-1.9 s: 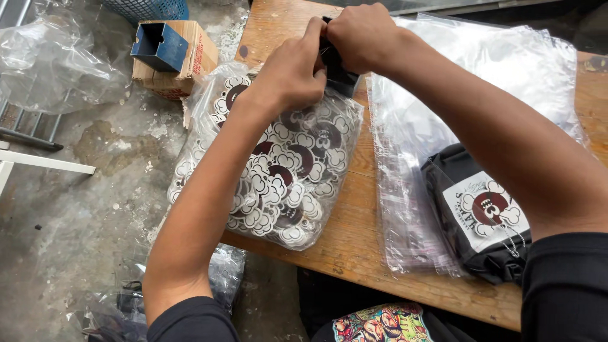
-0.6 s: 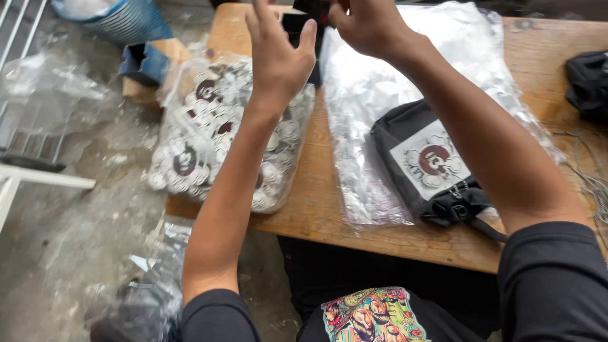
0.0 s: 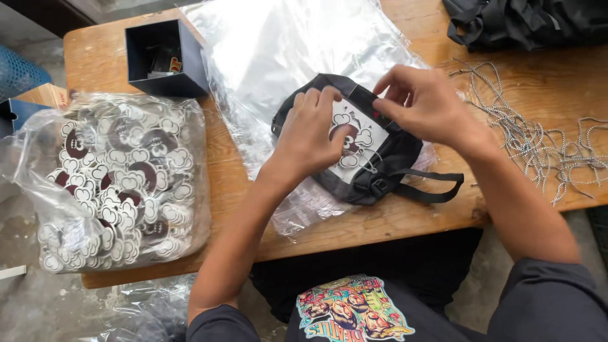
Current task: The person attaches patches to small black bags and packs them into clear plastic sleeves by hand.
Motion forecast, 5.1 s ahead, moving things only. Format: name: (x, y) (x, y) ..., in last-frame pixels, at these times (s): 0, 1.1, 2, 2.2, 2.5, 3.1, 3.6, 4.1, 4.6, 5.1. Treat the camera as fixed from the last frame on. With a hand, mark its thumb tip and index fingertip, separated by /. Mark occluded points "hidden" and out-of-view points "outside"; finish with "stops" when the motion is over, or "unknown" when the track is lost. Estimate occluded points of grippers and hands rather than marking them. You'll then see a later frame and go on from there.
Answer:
black pouch with SHANKS patch: (348, 139) (343, 140) (379, 131) (377, 134) (382, 133) (437, 191) (474, 196) (437, 203) (418, 189) (384, 151)
clear plastic sleeve: hidden hidden hidden hidden hidden (324, 115) (325, 117) (338, 121) (337, 120) (332, 115)
left hand: (348, 132)/(339, 102) (352, 151)/(336, 110) (355, 142)/(315, 125) (376, 139)/(359, 118) (388, 136)/(361, 116) (338, 190)/(324, 177) (334, 162)/(323, 167) (338, 145)/(330, 152) (341, 146)/(333, 149) (346, 156)/(343, 150)
right hand: (378, 106)/(376, 94) (358, 143)/(383, 114) (400, 138)/(415, 107) (409, 146)/(431, 115) (422, 157)/(423, 127) (457, 192)/(455, 156) (505, 195)/(504, 170) (457, 199)/(459, 176) (444, 183)/(440, 171) (392, 142)/(401, 132)

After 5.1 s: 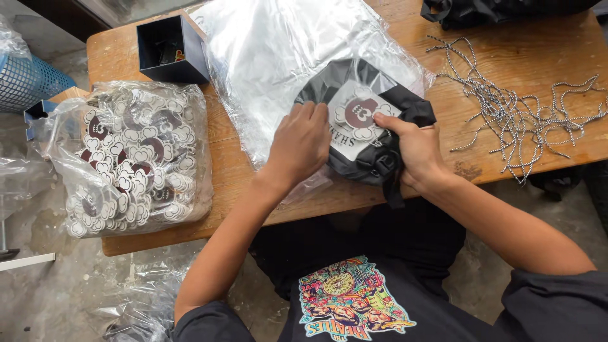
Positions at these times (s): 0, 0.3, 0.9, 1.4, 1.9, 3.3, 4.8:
black pouch with SHANKS patch: (361, 120) (345, 89) (322, 75) (314, 35) (322, 57) (331, 88) (331, 88)
clear plastic sleeve: (313, 90) (314, 79) (310, 81) (311, 76) (315, 80) (322, 106) (315, 82)
left hand: (328, 128)/(326, 123) (358, 141)/(334, 131) (281, 152)/(278, 126) (265, 161)/(263, 140) (274, 181)/(276, 171) (243, 184)/(257, 154) (258, 139)/(287, 126)
right hand: (366, 109)/(376, 102) (360, 91)/(371, 85) (338, 101)/(343, 101) (337, 77)/(336, 71) (339, 107)/(358, 95) (413, 162)/(413, 127) (414, 87)/(401, 100)

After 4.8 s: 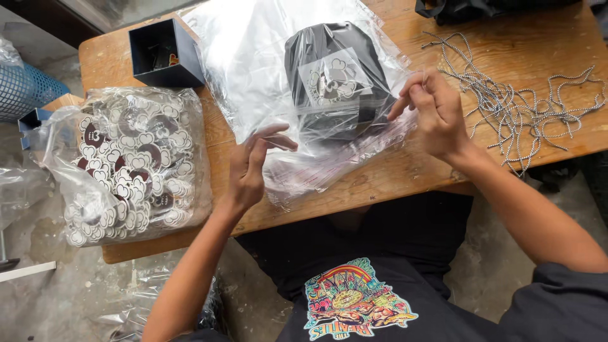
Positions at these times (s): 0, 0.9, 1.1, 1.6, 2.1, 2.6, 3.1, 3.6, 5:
black pouch with SHANKS patch: (337, 81) (337, 81) (337, 81) (337, 81) (320, 90) (328, 77) (305, 104) (308, 100) (282, 115)
clear plastic sleeve: (313, 81) (307, 78) (305, 79) (303, 80) (306, 81) (309, 70) (306, 97) (312, 93) (302, 103)
left hand: (258, 141)/(286, 126) (245, 124)/(251, 110) (245, 122)/(247, 118) (252, 126)/(256, 121) (248, 118)/(251, 116) (274, 130)/(254, 109) (291, 168)/(250, 131) (297, 176)/(292, 144) (240, 126)/(228, 115)
right hand: (414, 83)/(401, 97) (398, 69)/(399, 92) (397, 73)/(399, 82) (378, 80)/(396, 75) (344, 138)/(321, 117) (360, 65)/(355, 48) (346, 134)/(335, 116) (356, 123)/(349, 106) (339, 93)/(358, 71)

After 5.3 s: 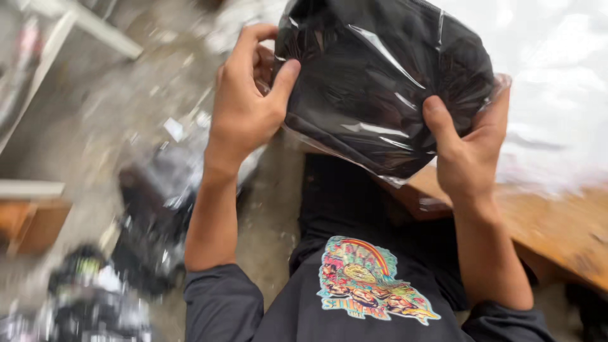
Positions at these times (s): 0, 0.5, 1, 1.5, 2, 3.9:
black pouch with SHANKS patch: (382, 81) (107, 188) (157, 193) hidden hidden hidden
clear plastic sleeve: (384, 84) (103, 192) (153, 195) hidden hidden hidden
left hand: (294, 64)/(285, 42) (37, 191)/(16, 172) (157, 180)/(141, 170) (213, 135)/(211, 121) (497, 146)/(523, 114) outside
right hand: (434, 98)/(462, 82) (149, 204)/(146, 185) (178, 214)/(188, 193) (313, 166)/(306, 145) (485, 151)/(519, 119) unknown

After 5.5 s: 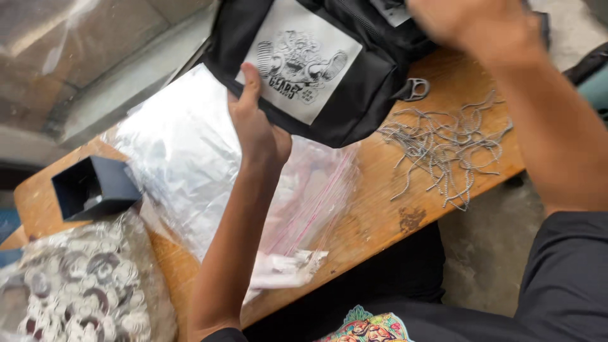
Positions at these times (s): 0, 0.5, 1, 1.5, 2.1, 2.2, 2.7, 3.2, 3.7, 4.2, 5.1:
black pouch with GEAR5 patch: (306, 59) (215, 166) (253, 198) (260, 164) (241, 186) (246, 184) (241, 183) stops
silver ball chain: hidden hidden hidden hidden hidden hidden hidden (406, 116) (410, 122) (304, 167) (65, 198)
left hand: (249, 64)/(252, 51) (153, 169)/(164, 169) (204, 178)/(217, 174) (184, 187)/(212, 176) (202, 194)/(170, 176) (206, 198)/(178, 182) (333, 188)/(330, 176) (400, 115)/(396, 109) (394, 113)/(382, 119) (306, 162)/(297, 168) (60, 215)/(69, 214)
right hand: (355, 8)/(362, 18) (258, 169)/(269, 185) (247, 166)/(242, 156) (281, 116)/(293, 123) (284, 225)/(301, 242) (289, 227)/(306, 241) (421, 135)/(423, 135) (410, 113)/(415, 111) (425, 132)/(426, 127) (361, 147)/(359, 125) (94, 178)/(79, 175)

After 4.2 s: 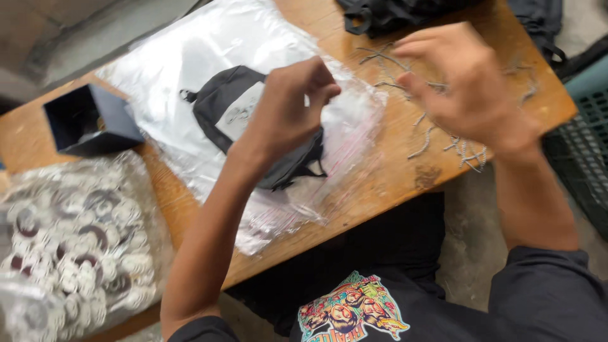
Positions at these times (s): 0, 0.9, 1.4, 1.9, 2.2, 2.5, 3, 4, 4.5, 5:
silver ball chain: (334, 93) (61, 119) (56, 119) outside hidden hidden hidden hidden (278, 127) (274, 110)
skull and crossbones tag: hidden hidden hidden hidden (20, 247) outside (19, 236) (35, 155) (232, 93) (246, 120)
left hand: (337, 89)/(327, 93) (55, 138)/(64, 138) (74, 142)/(71, 145) outside/(1, 221) outside outside (11, 271)/outside outside (226, 88)/(231, 75) (247, 121)/(248, 105)
right hand: (397, 75)/(397, 51) (91, 106)/(74, 101) (103, 99)/(107, 99) (30, 193)/(22, 189) (27, 254)/(32, 234) outside/(11, 245) (35, 221)/(55, 215) (42, 136)/(72, 150) (255, 81)/(263, 90) (257, 102)/(257, 108)

